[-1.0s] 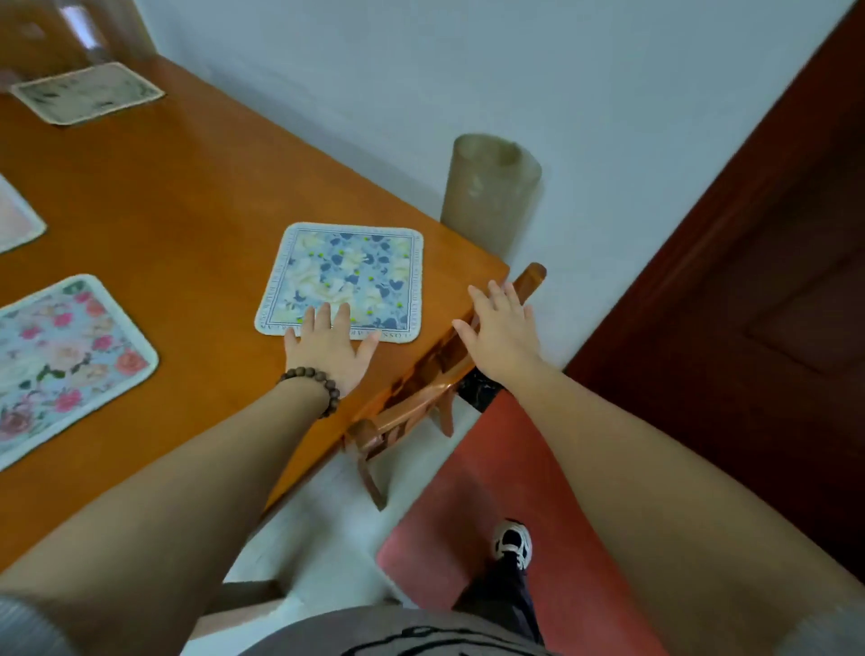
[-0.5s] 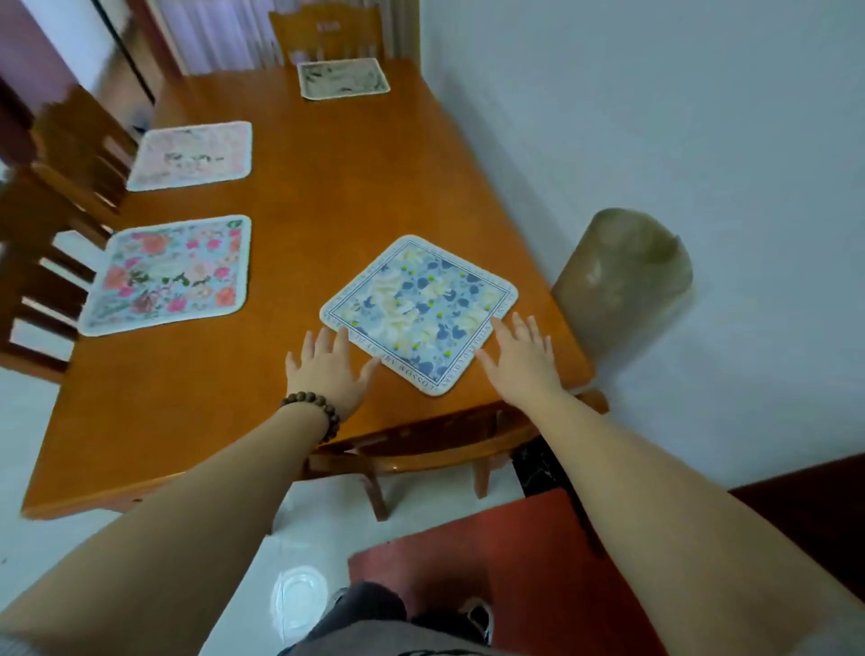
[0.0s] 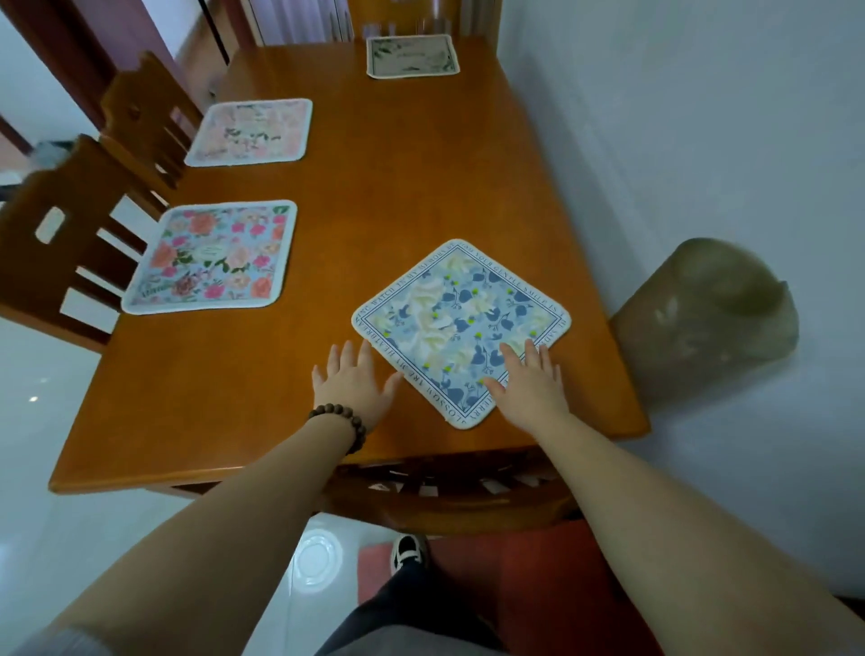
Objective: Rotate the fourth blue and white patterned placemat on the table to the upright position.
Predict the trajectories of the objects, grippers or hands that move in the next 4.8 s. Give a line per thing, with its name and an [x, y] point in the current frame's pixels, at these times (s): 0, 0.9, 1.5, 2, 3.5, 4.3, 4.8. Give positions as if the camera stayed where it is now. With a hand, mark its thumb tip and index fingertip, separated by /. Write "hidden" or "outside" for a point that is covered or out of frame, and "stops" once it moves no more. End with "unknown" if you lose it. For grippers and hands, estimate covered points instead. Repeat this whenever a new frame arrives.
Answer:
blue and white floral placemat: [461, 326] [460, 320] [441, 322] [436, 327] [446, 341] [452, 355] [450, 362]
left hand: [401, 368]/[364, 336] [421, 323]/[391, 295] [400, 386]/[387, 353] [383, 352]/[369, 311] [393, 403]/[359, 346] [411, 466]/[396, 376] [413, 458]/[393, 380]
right hand: [487, 373]/[506, 339] [496, 336]/[524, 314] [463, 299]/[472, 275] [464, 322]/[484, 293] [491, 330]/[516, 302] [500, 452]/[510, 368] [502, 443]/[507, 373]

